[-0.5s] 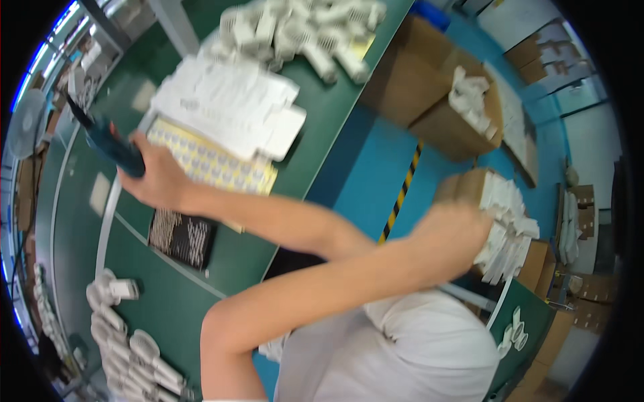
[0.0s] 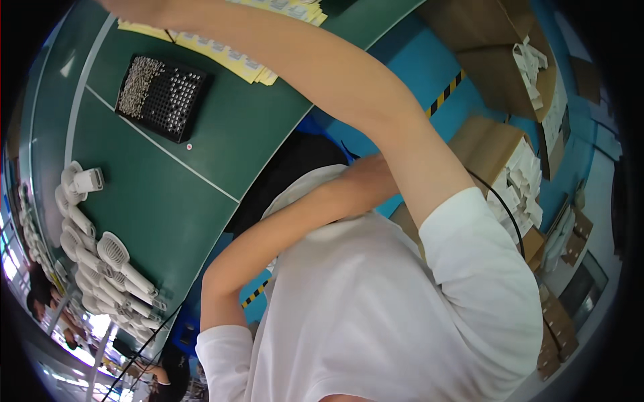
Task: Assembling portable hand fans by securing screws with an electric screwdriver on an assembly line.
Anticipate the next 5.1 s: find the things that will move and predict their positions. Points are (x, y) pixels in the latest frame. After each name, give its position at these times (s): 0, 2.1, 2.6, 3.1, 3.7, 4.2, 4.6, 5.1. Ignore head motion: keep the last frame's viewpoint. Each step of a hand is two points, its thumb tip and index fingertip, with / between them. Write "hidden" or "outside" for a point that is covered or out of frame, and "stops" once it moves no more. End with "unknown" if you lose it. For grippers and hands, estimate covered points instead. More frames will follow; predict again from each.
left hand: (392, 188)/(404, 177) (399, 119)/(402, 97) (407, 128)/(410, 109) (388, 153)/(401, 143) (377, 153)/(379, 149) (379, 181)/(388, 166) (328, 199)/(335, 185) (310, 177)/(315, 168)

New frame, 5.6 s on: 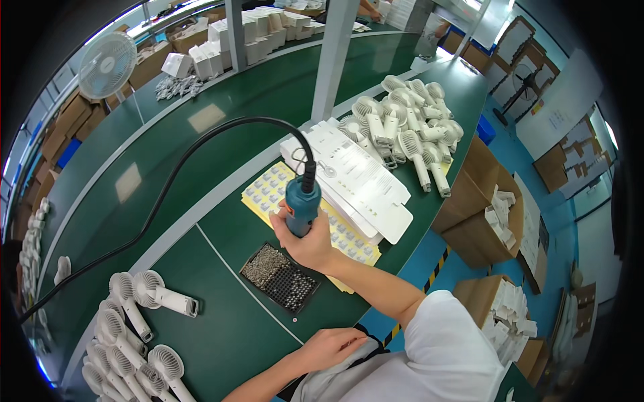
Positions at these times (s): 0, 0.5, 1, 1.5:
teal electric screwdriver: (302, 206) (327, 191) stops
left hand: (363, 342)/(363, 338) (371, 330)/(368, 332) (376, 332)/(372, 331) (379, 352)/(372, 349)
right hand: (274, 218)/(283, 208) (296, 199)/(300, 185) (298, 196)/(303, 183) (295, 198)/(296, 185)

